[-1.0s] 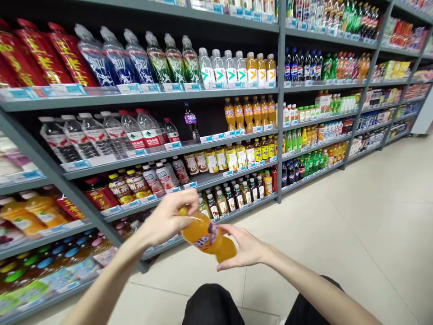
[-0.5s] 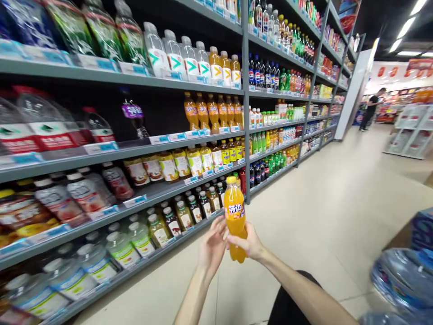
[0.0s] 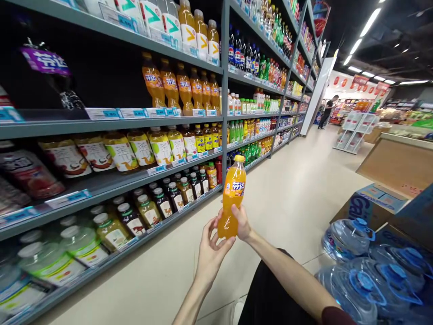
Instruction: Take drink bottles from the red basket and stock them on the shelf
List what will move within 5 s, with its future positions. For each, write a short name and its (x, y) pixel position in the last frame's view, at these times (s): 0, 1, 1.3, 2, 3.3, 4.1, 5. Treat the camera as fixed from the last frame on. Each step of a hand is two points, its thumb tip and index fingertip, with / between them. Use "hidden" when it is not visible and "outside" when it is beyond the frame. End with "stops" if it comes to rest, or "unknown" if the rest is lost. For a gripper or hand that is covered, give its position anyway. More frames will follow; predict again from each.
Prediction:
orange Fanta bottle with yellow cap: (233, 199) (238, 203) (239, 208) (240, 218) (232, 225) (251, 226) (250, 221)
left hand: (233, 235)/(218, 219) (225, 232)/(234, 228) (228, 233)/(238, 241) (248, 248)/(230, 243) unknown
right hand: (233, 204)/(221, 210) (248, 195)/(229, 203) (254, 187)/(235, 193) (248, 187)/(236, 190) (238, 205)/(229, 193) (269, 188)/(260, 194) (269, 184)/(263, 190)

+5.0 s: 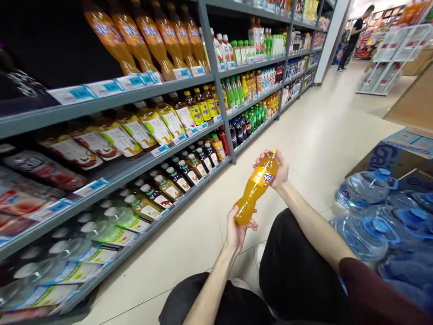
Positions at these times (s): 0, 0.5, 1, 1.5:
orange Fanta bottle with yellow cap: (257, 187) (262, 194) (261, 195) (262, 206)
left hand: (239, 204)/(248, 203) (246, 209)/(265, 221) (252, 206)/(262, 209) (267, 223)/(266, 212)
right hand: (275, 146)/(268, 154) (270, 156)/(270, 163) (259, 157)/(261, 164) (252, 177)/(258, 181)

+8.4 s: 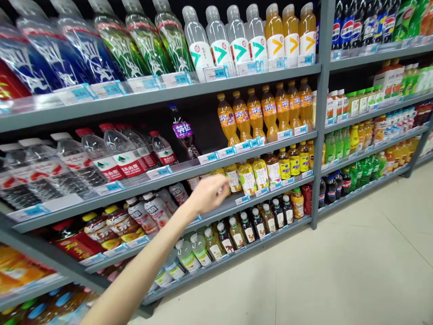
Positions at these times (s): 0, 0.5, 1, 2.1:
left hand: (228, 187)/(232, 186) outside outside unknown

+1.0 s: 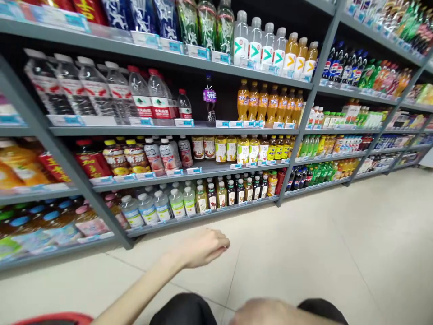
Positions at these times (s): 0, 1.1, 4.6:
left hand: (223, 249)/(223, 253) outside (209, 211)/(210, 205)

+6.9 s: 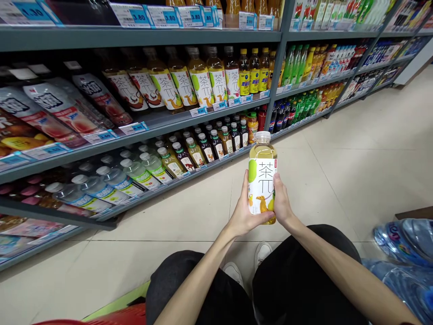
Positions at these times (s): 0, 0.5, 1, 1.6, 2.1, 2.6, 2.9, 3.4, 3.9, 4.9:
yellow tea bottle with white and green label: (262, 179) (262, 178) (262, 179) (284, 174) (275, 174) (282, 176) (282, 175) (287, 181) (287, 182) (290, 184)
left hand: (275, 214)/(246, 171) (275, 212)/(246, 170) (272, 210)/(247, 174) (272, 204)/(259, 178) (282, 212)/(272, 196) (284, 213)/(276, 194) (285, 214)/(273, 195) (291, 228)/(265, 182) (294, 235)/(264, 179) (298, 243)/(286, 208)
right hand: (276, 174)/(259, 177) (276, 173)/(259, 175) (248, 191)/(257, 178) (278, 180)/(278, 170) (286, 167)/(261, 170) (304, 159)/(272, 163) (302, 159)/(271, 159) (314, 161)/(276, 157) (315, 162)/(277, 160) (318, 163)/(279, 158)

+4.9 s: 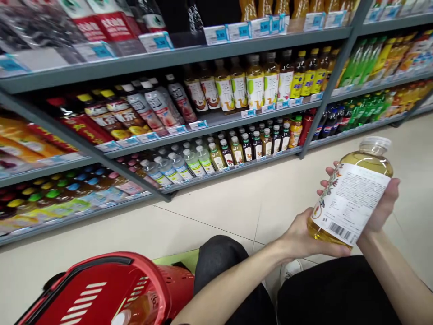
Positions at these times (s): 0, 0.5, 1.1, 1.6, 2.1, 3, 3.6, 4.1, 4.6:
yellow tea bottle with white and green label: (352, 196) (332, 202) (346, 201) (356, 196) (345, 192) (368, 208) (335, 195) (340, 202) (349, 212)
left hand: (359, 264)/(340, 222) (335, 252)/(309, 202) (350, 265)/(347, 272) (340, 240)/(340, 212) (322, 239)/(356, 251) (353, 265)/(356, 220) (338, 232)/(318, 200) (351, 256)/(321, 197) (362, 272)/(324, 198)

